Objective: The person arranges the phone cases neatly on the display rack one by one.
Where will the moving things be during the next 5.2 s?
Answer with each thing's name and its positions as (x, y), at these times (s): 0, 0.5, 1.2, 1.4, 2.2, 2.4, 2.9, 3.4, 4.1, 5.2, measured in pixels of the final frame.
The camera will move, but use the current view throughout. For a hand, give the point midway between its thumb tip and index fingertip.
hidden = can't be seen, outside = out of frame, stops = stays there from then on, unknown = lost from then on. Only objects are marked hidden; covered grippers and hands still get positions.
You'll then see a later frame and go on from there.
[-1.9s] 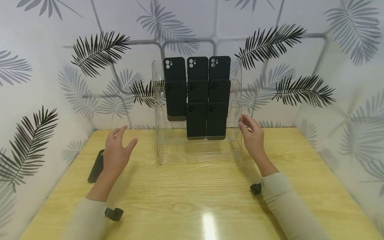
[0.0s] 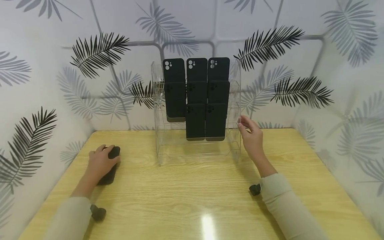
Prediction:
black phone case: (109, 165) (123, 155) (149, 130) (157, 124) (168, 110) (169, 114) (173, 120) (175, 121) stops
left hand: (124, 149) (135, 137) (160, 115) (166, 109) (175, 98) (176, 101) (180, 107) (181, 110) stops

